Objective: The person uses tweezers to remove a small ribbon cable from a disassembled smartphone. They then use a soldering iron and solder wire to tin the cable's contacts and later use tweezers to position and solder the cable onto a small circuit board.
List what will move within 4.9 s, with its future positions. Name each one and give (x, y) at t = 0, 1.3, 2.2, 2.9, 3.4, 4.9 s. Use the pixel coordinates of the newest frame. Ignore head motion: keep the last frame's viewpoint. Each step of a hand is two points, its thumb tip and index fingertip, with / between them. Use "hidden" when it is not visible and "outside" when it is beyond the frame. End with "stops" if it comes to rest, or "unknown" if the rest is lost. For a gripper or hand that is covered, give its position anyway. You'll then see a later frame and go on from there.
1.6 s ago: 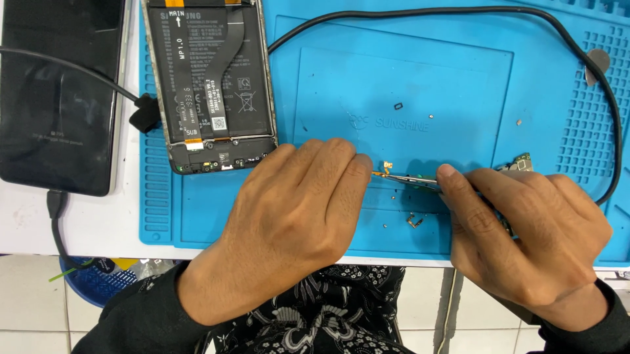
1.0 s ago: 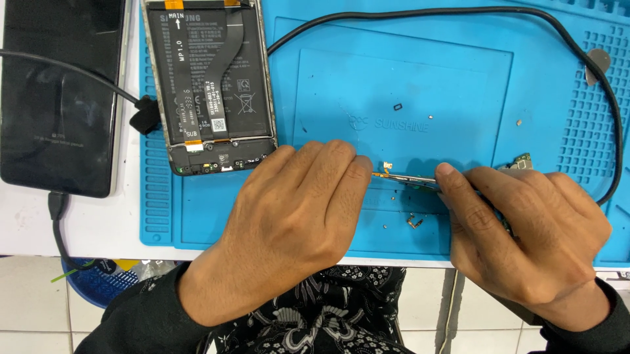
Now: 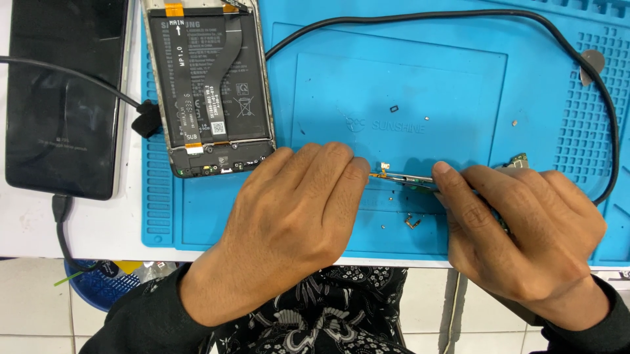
metal tweezers: (423, 182) (466, 271) (447, 264) (447, 264) (446, 266) (464, 261)
left hand: (349, 155)/(346, 182) (364, 160)/(355, 168) (352, 158)/(353, 168) (351, 156)/(353, 169) (358, 158)/(356, 168) (352, 161)/(354, 171)
right hand: (470, 187)/(438, 170) (429, 244)/(441, 220) (412, 228)/(419, 208) (411, 227)/(421, 207) (412, 227)/(421, 209) (422, 219)/(430, 202)

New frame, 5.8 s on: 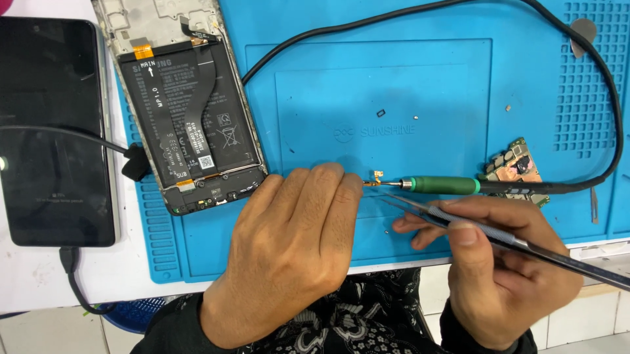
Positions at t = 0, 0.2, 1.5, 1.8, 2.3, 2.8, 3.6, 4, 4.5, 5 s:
small orange ribbon cable: (373, 183) (375, 183) (375, 183) (374, 183) (374, 183) (374, 183) (375, 183) (381, 205) (424, 319) outside
metal tweezers: (502, 239) (500, 235) (498, 235) (498, 235) (499, 235) (501, 240) (509, 240) (577, 259) (599, 272) (597, 274)
left hand: (341, 181)/(346, 187) (339, 176)/(346, 188) (341, 178)/(347, 187) (344, 179)/(347, 188) (345, 182)/(347, 186) (346, 178)/(347, 188) (344, 177)/(348, 187) (356, 201)/(346, 213) (391, 314)/(382, 305) (402, 343)/(396, 345)
right hand: (456, 213)/(452, 207) (458, 214)/(451, 202) (450, 209)/(448, 198) (448, 210)/(447, 199) (447, 210)/(446, 199) (450, 220)/(451, 198) (462, 220)/(462, 198) (599, 271)/(564, 224) (626, 287)/(579, 230) (613, 286)/(574, 231)

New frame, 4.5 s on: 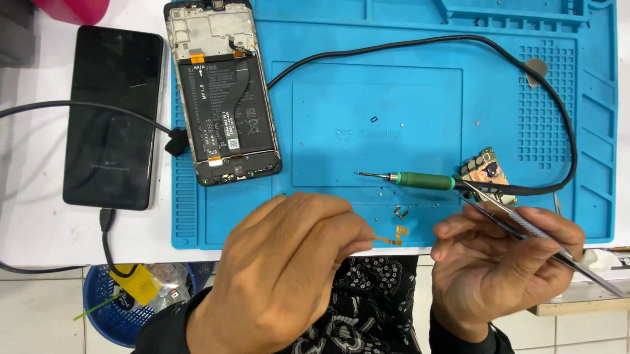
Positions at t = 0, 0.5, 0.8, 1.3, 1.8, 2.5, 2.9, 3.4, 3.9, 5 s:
small orange ribbon cable: (393, 241) (404, 273) (408, 286) (409, 294) (409, 294) (411, 272) (402, 274) (397, 276) hidden (356, 230)
metal tweezers: (539, 239) (538, 241) (539, 243) (538, 245) (538, 245) (535, 247) (536, 250) (536, 249) (536, 249) (617, 273)
left hand: (368, 234)/(363, 236) (376, 261)/(372, 265) (378, 259)/(376, 273) (378, 269)/(377, 272) (380, 279)/(375, 274) (374, 291)/(379, 267) (383, 273)/(375, 279) (379, 278)/(371, 282) (381, 274)/(365, 266) (341, 230)/(321, 252)
right hand: (553, 242)/(527, 211) (545, 244)/(523, 212) (542, 245)/(523, 215) (541, 246)/(522, 217) (540, 246)/(521, 216) (537, 245)/(519, 216) (537, 250)/(517, 219) (536, 248)/(516, 220) (536, 248)/(516, 220) outside/(608, 251)

